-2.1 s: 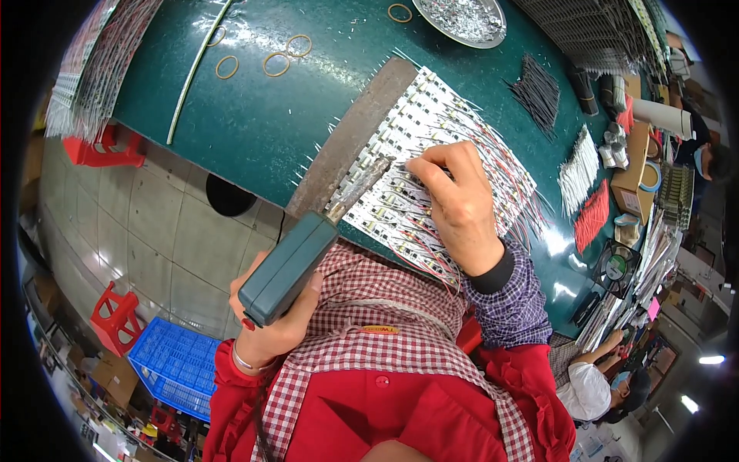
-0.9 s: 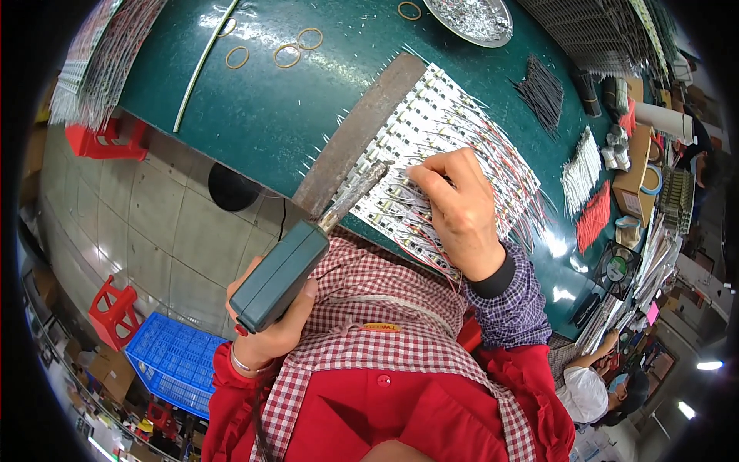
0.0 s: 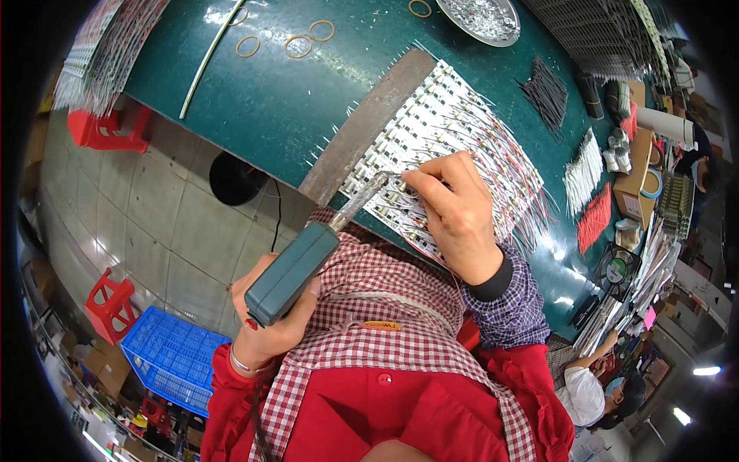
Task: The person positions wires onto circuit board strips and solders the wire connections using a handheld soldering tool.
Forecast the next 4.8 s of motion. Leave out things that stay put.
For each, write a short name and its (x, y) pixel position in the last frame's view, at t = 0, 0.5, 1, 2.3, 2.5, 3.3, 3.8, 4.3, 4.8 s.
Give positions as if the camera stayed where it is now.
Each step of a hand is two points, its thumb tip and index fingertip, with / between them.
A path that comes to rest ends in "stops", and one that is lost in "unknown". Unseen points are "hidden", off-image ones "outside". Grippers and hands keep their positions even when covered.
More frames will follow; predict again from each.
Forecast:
dark green soldering gun: (306, 256) (295, 260) (297, 266) (297, 266) (295, 265) outside (277, 187) (282, 262) (291, 264)
small bunch of black wires: (400, 176) (404, 176) (392, 187) (390, 185) (390, 185) (382, 193) (390, 189) stops
left hand: (311, 286)/(307, 269) (306, 290)/(298, 272) (305, 294)/(300, 277) (307, 294)/(301, 280) (303, 295)/(297, 281) (291, 14)/outside (294, 236)/(275, 189) (297, 294)/(288, 274) (304, 296)/(295, 280)
right hand: (430, 194)/(415, 178) (430, 194)/(415, 178) (419, 202)/(406, 188) (407, 196)/(400, 186) (407, 196)/(400, 186) (399, 210)/(394, 196) (402, 193)/(403, 189) stops

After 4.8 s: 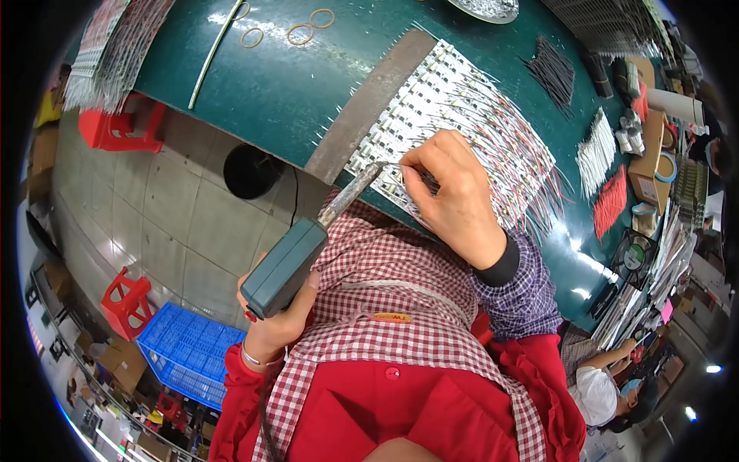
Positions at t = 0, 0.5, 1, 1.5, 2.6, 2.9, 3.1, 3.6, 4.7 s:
dark green soldering gun: (300, 248) (291, 248) (269, 235) (269, 229) (302, 257) (307, 258) (311, 259) (292, 259) (290, 200)
single black wire: hidden hidden hidden (533, 82) (391, 176) (390, 176) (389, 177) (390, 174) hidden
left hand: (313, 281)/(304, 264) (307, 283)/(300, 265) (291, 264)/(274, 234) (292, 257)/(277, 228) (314, 285)/(307, 272) (317, 286)/(311, 273) (320, 288)/(313, 275) (308, 287)/(304, 269) (315, 231)/(305, 200)
right hand: (411, 170)/(413, 167) (410, 170)/(414, 167) (406, 170)/(408, 164) (541, 89)/(544, 88) (400, 176)/(404, 172) (402, 176)/(408, 172) (401, 175)/(406, 174) (399, 173)/(404, 172) (591, 147)/(596, 146)

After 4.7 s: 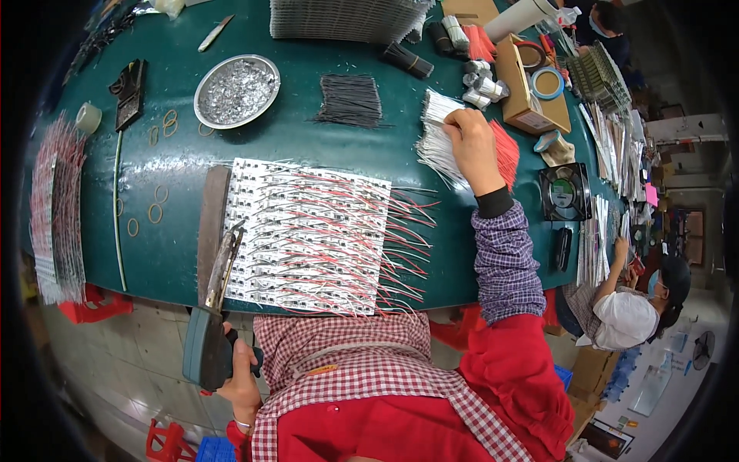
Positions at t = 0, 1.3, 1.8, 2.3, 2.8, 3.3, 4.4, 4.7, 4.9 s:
dark green soldering gun: (209, 326) (197, 294) (202, 289) (211, 256) (220, 247) (221, 244) (207, 266) (222, 265) (224, 263)
small bunch of white wires: (440, 125) (460, 113) (328, 139) (272, 163) (275, 166) (276, 166) (271, 177) stops
left hand: (235, 340)/(219, 321) (221, 313)/(207, 293) (225, 312)/(204, 289) (227, 286)/(209, 258) (232, 274)/(222, 264) (232, 271)/(223, 261) (228, 298)/(216, 277) (238, 295)/(229, 283) (238, 294)/(228, 282)
right hand: (447, 126)/(450, 122) (468, 115)/(469, 107) (353, 153)/(347, 148) (298, 176)/(278, 164) (302, 186)/(281, 166) (300, 187)/(280, 167) (291, 193)/(276, 174) stops

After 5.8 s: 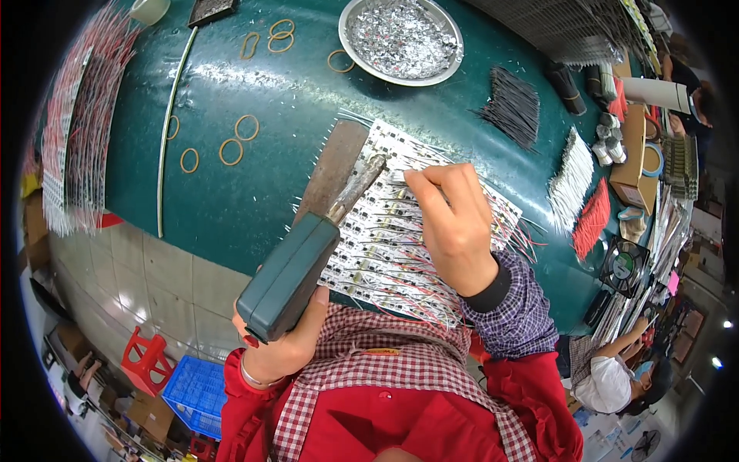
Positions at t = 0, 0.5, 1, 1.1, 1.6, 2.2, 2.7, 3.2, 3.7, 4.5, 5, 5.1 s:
dark green soldering gun: (305, 254) (312, 259) (309, 263) (300, 266) (302, 273) (308, 276) (296, 283) (304, 288) (295, 293) (302, 300) stops
small bunch of white wires: (404, 172) (400, 174) (400, 175) (401, 175) (395, 187) (395, 188) (395, 195) (388, 200) (389, 200) (382, 214) stops
left hand: (322, 294)/(318, 280) (323, 298)/(319, 284) (321, 300)/(315, 286) (319, 303)/(314, 292) (317, 307)/(309, 291) (319, 312)/(312, 295) (313, 316)/(304, 299) (315, 321)/(310, 307) (313, 323)/(304, 307) (312, 330)/(308, 317) stops
right hand: (424, 200)/(415, 173) (422, 200)/(412, 178) (421, 200)/(412, 177) (421, 199)/(412, 178) (416, 213)/(406, 191) (417, 212)/(405, 192) (416, 221)/(404, 198) (414, 223)/(399, 204) (413, 223)/(400, 203) (405, 237)/(393, 217) stops

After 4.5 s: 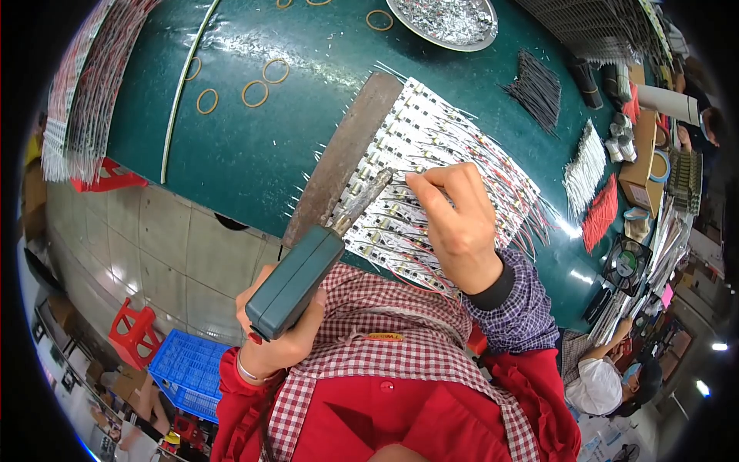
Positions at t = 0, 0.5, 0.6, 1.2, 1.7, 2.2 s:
dark green soldering gun: (309, 262) (310, 264) (312, 264) (300, 269) (304, 276) (302, 277)
left hand: (318, 297)/(315, 280) (317, 298)/(313, 281) (317, 299)/(315, 282) (315, 299)/(308, 284) (313, 306)/(309, 292) (312, 307)/(307, 294)
right hand: (426, 202)/(417, 177) (425, 201)/(416, 180) (426, 201)/(416, 181) (425, 201)/(418, 179) (419, 216)/(409, 190) (421, 215)/(409, 188)

